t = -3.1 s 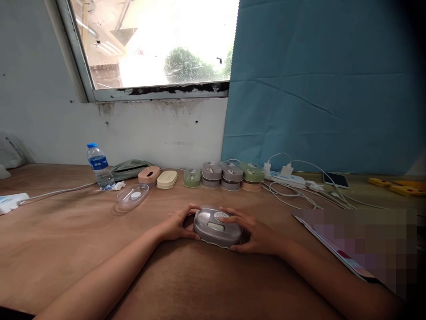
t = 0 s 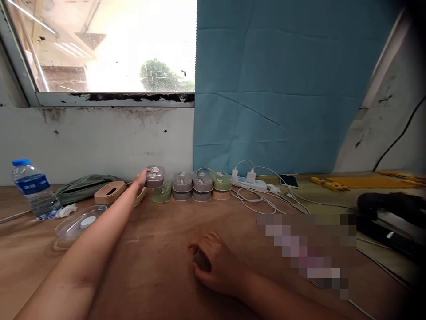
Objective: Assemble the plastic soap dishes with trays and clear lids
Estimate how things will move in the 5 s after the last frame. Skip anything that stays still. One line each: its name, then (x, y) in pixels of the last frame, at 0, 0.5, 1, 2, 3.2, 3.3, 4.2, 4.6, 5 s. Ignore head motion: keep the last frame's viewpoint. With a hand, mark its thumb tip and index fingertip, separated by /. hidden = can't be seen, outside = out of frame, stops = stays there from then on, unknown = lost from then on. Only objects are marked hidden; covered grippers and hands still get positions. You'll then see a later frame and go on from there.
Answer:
gray soap dish with clear lid: (154, 177) (161, 183) stops
cream soap tray: (140, 196) (140, 196) (128, 195) (171, 246) (177, 265) (177, 266) (172, 281) stops
pink slotted soap dish body: (110, 192) (110, 192) (110, 192) (110, 192) (133, 187) (156, 206) (172, 261) stops
clear lid with round sticker: (81, 223) (81, 223) (81, 223) (81, 223) (81, 223) (81, 223) (81, 223) (88, 219) (88, 216)
left hand: (150, 170)/(152, 173) (157, 175)/(157, 183) (149, 178)/(149, 178) (157, 273)/(161, 253) (128, 208)/(120, 197) (143, 231)/(138, 217) (130, 232)/(135, 221) (90, 224)/(92, 219) (86, 220)/(90, 215)
right hand: (200, 266)/(190, 253) (199, 266)/(189, 252) (199, 263)/(190, 252) (201, 260)/(192, 245) (197, 293)/(186, 243) (195, 276)/(193, 227) (200, 286)/(180, 253) (200, 284)/(181, 258) (200, 285)/(181, 258)

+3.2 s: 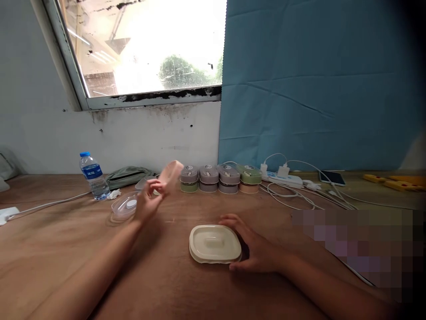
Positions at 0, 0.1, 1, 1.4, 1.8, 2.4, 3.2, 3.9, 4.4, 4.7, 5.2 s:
cream soap tray: (214, 244) (215, 245) (210, 257) (210, 258) (210, 258) (211, 258) (210, 258) (210, 257) (210, 257) (210, 257) hidden
pink slotted soap dish body: (170, 175) (193, 192) (210, 239) (211, 240) (211, 241) (211, 240) (212, 239) (212, 239) (212, 239) (212, 239) (213, 244)
clear lid with round sticker: (126, 205) (126, 205) (126, 205) (133, 201) (133, 199) (167, 187) (236, 233) (216, 223) (217, 223) (213, 229) (210, 232)
cream soap tray: (163, 187) (163, 187) (163, 187) (163, 187) (163, 187) (163, 187) (163, 187) (163, 187) (165, 186) (159, 204) (147, 221)
left hand: (167, 193)/(160, 183) (183, 212)/(177, 200) (170, 213)/(173, 204) (136, 204)/(136, 201) (133, 201)/(135, 198) (153, 191)/(151, 186) (223, 265)/(215, 261) (167, 201)/(167, 191) (165, 193)/(169, 188) (160, 217)/(161, 214) (174, 248)/(178, 224)
right hand: (234, 269)/(221, 227) (231, 255)/(228, 213) (236, 265)/(215, 235) (236, 263)/(216, 239) (236, 264)/(217, 239) (236, 264)/(216, 226) (227, 262)/(235, 211) (233, 248)/(225, 215) (233, 245)/(226, 214) (229, 250)/(221, 219) (224, 256)/(214, 224)

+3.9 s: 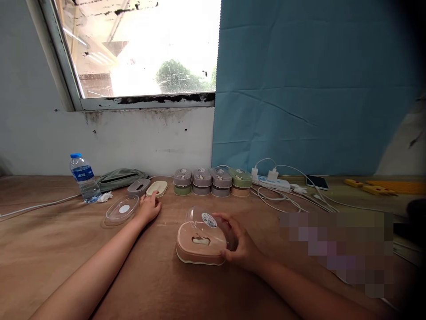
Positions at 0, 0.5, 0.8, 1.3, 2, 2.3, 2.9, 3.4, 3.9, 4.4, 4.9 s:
pink slotted soap dish body: (201, 243) (201, 243) (201, 243) (201, 246) (198, 247) (197, 249) (200, 248) (198, 246) (198, 239) (155, 192) hidden
clear lid with round sticker: (207, 226) (207, 225) (204, 232) (201, 236) (198, 238) (197, 239) (199, 239) (198, 237) (199, 231) (155, 187) hidden
cream soap tray: (157, 188) (158, 188) (151, 207) (138, 224) stops
left hand: (160, 204)/(160, 194) (158, 196)/(162, 190) (151, 220)/(153, 217) (164, 251)/(170, 227) (184, 269)/(193, 240) (180, 266)/(192, 239) (184, 261)/(193, 235) (184, 256)/(189, 231) (180, 233)/(183, 218) (133, 201)/(132, 200) (119, 199)/(120, 199)
right hand: (222, 250)/(216, 217) (222, 247)/(217, 217) (218, 252)/(211, 221) (213, 258)/(205, 226) (218, 268)/(202, 229) (219, 272)/(202, 230) (218, 277)/(203, 231) (219, 277)/(204, 231) (218, 265)/(207, 228) (153, 204)/(160, 187) unknown

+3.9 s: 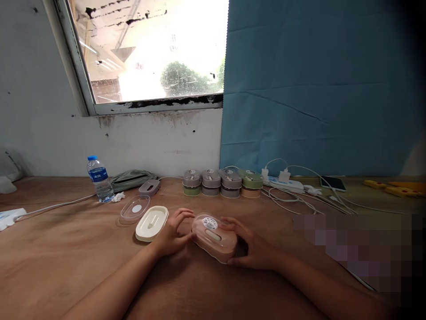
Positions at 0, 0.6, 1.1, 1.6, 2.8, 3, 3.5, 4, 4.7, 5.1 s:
pink slotted soap dish body: (214, 238) (168, 193) hidden hidden (176, 186) stops
clear lid with round sticker: (214, 231) (167, 187) hidden hidden (176, 182) stops
cream soap tray: (152, 223) (152, 223) (152, 223) (152, 223) (218, 236) (221, 236) (227, 237) (225, 252) stops
gray slotted soap dish body: (149, 188) (149, 188) (149, 188) (149, 188) (156, 185) (154, 185) (198, 190) (221, 233) (222, 237) (221, 238)
left hand: (194, 233)/(195, 218) (147, 200)/(146, 200) (134, 199)/(134, 198) (139, 204)/(139, 205) (155, 191)/(154, 185) (155, 192)/(155, 186) (187, 205)/(185, 194) (206, 246)/(213, 236) (201, 247)/(208, 231) (142, 214)/(140, 213)
right hand: (232, 266)/(219, 228) (164, 204)/(170, 188) unknown

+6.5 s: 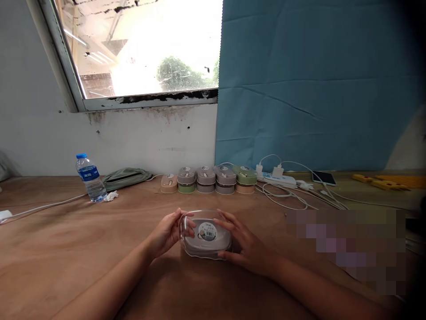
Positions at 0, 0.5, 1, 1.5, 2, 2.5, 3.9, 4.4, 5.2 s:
gray slotted soap dish body: (208, 240) (208, 240) (208, 240) (208, 240) (207, 240) (205, 239) (170, 176) stops
clear lid with round sticker: (206, 231) (207, 232) (207, 232) (207, 232) (207, 233) (206, 231) (170, 171) stops
left hand: (181, 210)/(191, 215) (190, 237)/(194, 220) (188, 258)/(196, 225) (189, 258)/(196, 227) (188, 257)/(195, 227) (189, 260)/(195, 222) (176, 184)/(164, 172) (168, 192)/(158, 191) (191, 229)/(190, 232)
right hand: (222, 254)/(215, 221) (223, 252)/(216, 222) (227, 264)/(216, 223) (227, 264)/(216, 225) (226, 263)/(215, 226) (225, 260)/(215, 218) (229, 251)/(219, 237) (227, 243)/(218, 230) (236, 214)/(239, 215)

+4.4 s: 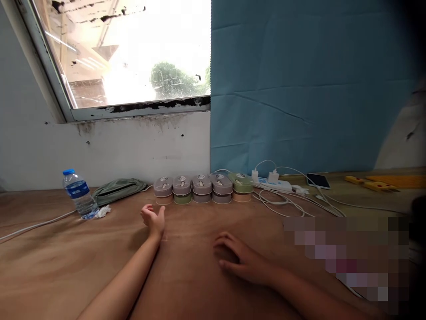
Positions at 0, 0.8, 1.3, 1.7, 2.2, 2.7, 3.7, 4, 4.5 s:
gray slotted soap dish body: (163, 188) (163, 188) (163, 188) (163, 188) (163, 188) (163, 189) (162, 210) (190, 228) (207, 254)
clear lid with round sticker: (163, 182) (163, 182) (163, 182) (163, 182) (163, 182) (163, 183) (162, 202) (190, 220) (207, 245)
left hand: (162, 207)/(152, 206) (188, 248)/(186, 252) (190, 250)/(190, 254) (191, 251)/(190, 255) (180, 226)/(178, 231) (169, 198)/(156, 190) (167, 220)/(150, 213) (190, 246)/(177, 225) (194, 283)/(191, 245)
right hand: (225, 266)/(216, 250) (234, 229)/(237, 230) (232, 218)/(227, 221) (232, 234)/(233, 232) (233, 234)/(235, 232) (234, 234)/(235, 233) (233, 235)/(234, 233) (233, 233)/(235, 232) (227, 232)/(225, 233)

